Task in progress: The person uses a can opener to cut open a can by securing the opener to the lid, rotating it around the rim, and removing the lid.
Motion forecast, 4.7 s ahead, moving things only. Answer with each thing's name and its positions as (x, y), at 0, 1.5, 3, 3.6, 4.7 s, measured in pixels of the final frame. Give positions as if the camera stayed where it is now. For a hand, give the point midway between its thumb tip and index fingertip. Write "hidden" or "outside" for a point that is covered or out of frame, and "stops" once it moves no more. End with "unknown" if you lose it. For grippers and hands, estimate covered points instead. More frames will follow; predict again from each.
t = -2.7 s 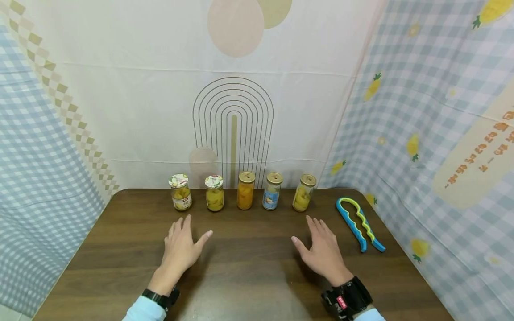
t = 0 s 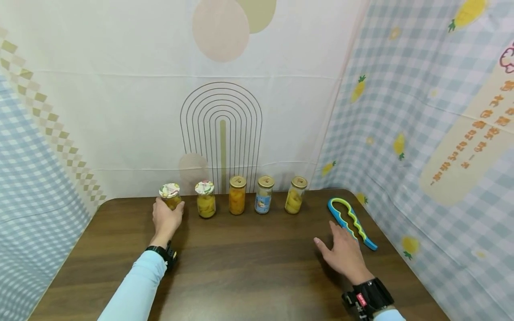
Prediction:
glass jar of yellow fruit with white label: (172, 203) (198, 243) (209, 254) (210, 254) (222, 257)
white patterned jar lid: (169, 190) (195, 225) (206, 235) (208, 236) (218, 236)
blue and green jar opener: (350, 222) (350, 222) (349, 223) (349, 224) (330, 223)
left hand: (173, 200) (205, 235) (215, 245) (215, 245) (227, 246)
right hand: (325, 229) (351, 231) (353, 240) (354, 242) (343, 242)

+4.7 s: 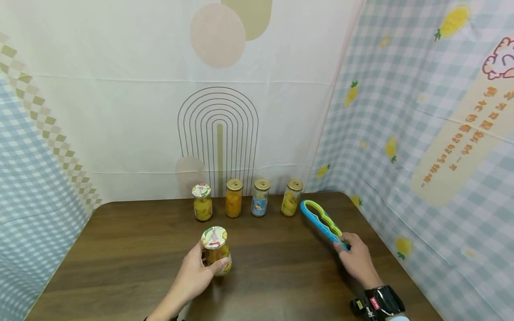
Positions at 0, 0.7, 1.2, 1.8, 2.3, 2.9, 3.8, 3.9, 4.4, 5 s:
glass jar of yellow fruit with white label: (218, 258) (231, 251) (237, 249) (239, 247) (240, 247) (238, 248) (237, 249) (237, 249) (239, 255) (241, 265)
white patterned jar lid: (214, 237) (231, 233) (240, 232) (243, 227) (243, 228) (242, 228) (242, 229) (242, 229) (242, 234) (242, 242)
blue and green jar opener: (324, 224) (276, 224) (251, 224) (244, 228) (245, 230) (243, 229) (243, 230) (243, 230) (243, 235) (243, 243)
left hand: (224, 248) (236, 241) (242, 239) (246, 239) (248, 240) (247, 241) (247, 241) (247, 241) (247, 244) (248, 254)
right hand: (337, 243) (297, 247) (275, 245) (267, 248) (268, 251) (265, 251) (266, 251) (266, 251) (269, 253) (272, 257)

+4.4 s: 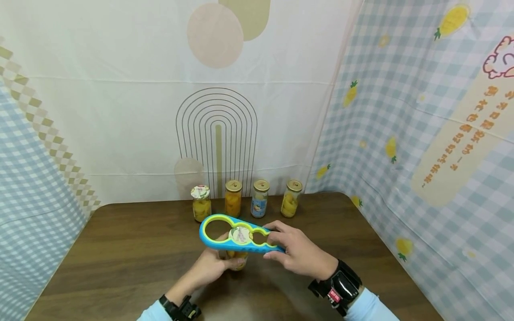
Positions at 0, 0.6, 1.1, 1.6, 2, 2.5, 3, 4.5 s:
glass jar of yellow fruit with white label: (238, 257) (240, 267) (240, 265) (239, 265) (237, 262) (232, 259) (224, 254) (178, 231)
white patterned jar lid: (241, 235) (241, 244) (240, 243) (240, 241) (241, 238) (242, 230) (246, 227) (250, 223)
blue and green jar opener: (242, 236) (242, 245) (241, 243) (240, 242) (242, 238) (243, 230) (246, 228) (250, 224)
left hand: (246, 246) (247, 256) (246, 255) (245, 254) (244, 251) (238, 248) (231, 244) (184, 225)
right hand: (268, 254) (271, 259) (269, 258) (268, 257) (269, 254) (269, 249) (272, 246) (275, 244)

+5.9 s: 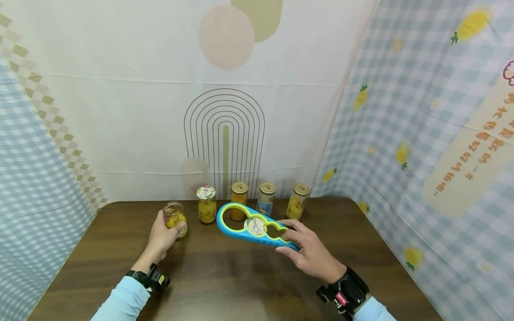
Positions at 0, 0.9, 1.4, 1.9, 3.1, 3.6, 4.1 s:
glass jar of yellow fruit with white label: (176, 221) (168, 207) stops
white patterned jar lid: (255, 226) (257, 228) (253, 231) (253, 231) (251, 227) (248, 229) (243, 230)
blue and green jar opener: (256, 227) (258, 229) (254, 232) (254, 232) (251, 227) (249, 229) (243, 231)
left hand: (180, 216) (170, 204) (171, 204) (171, 206) (215, 256) (223, 254) (231, 241)
right hand: (280, 248) (281, 250) (278, 252) (278, 251) (277, 248) (275, 249) (270, 250)

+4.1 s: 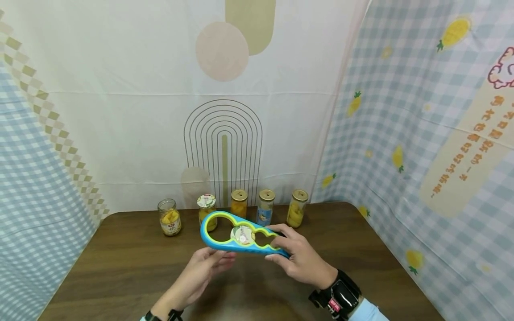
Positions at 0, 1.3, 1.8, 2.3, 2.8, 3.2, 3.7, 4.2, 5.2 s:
white patterned jar lid: (243, 235) (240, 238) (235, 240) (237, 240) (237, 244) (232, 249) (225, 256) (214, 257) (172, 268)
blue and green jar opener: (243, 236) (240, 238) (236, 240) (238, 240) (242, 235) (247, 226) (254, 221) stops
left hand: (232, 247) (238, 228) (233, 231) (234, 231) (238, 236) (239, 243) (234, 251) (225, 253) (178, 271)
right hand: (270, 255) (268, 258) (263, 259) (265, 259) (269, 252) (272, 246) (275, 242) stops

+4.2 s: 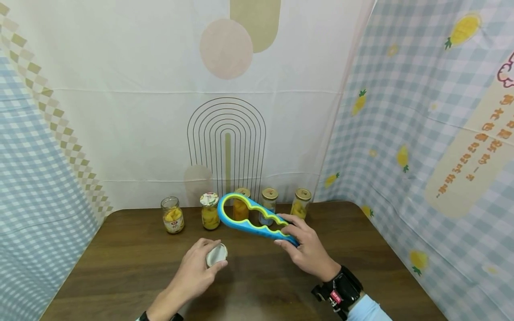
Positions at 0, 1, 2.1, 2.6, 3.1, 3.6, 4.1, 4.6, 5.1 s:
white patterned jar lid: (217, 256) (175, 265) (172, 257) (171, 249) (170, 248) (170, 248) (172, 247) (166, 250) (166, 250)
left hand: (228, 252) (181, 269) (178, 260) (175, 251) (175, 248) (175, 248) (181, 242) (207, 248) (212, 253)

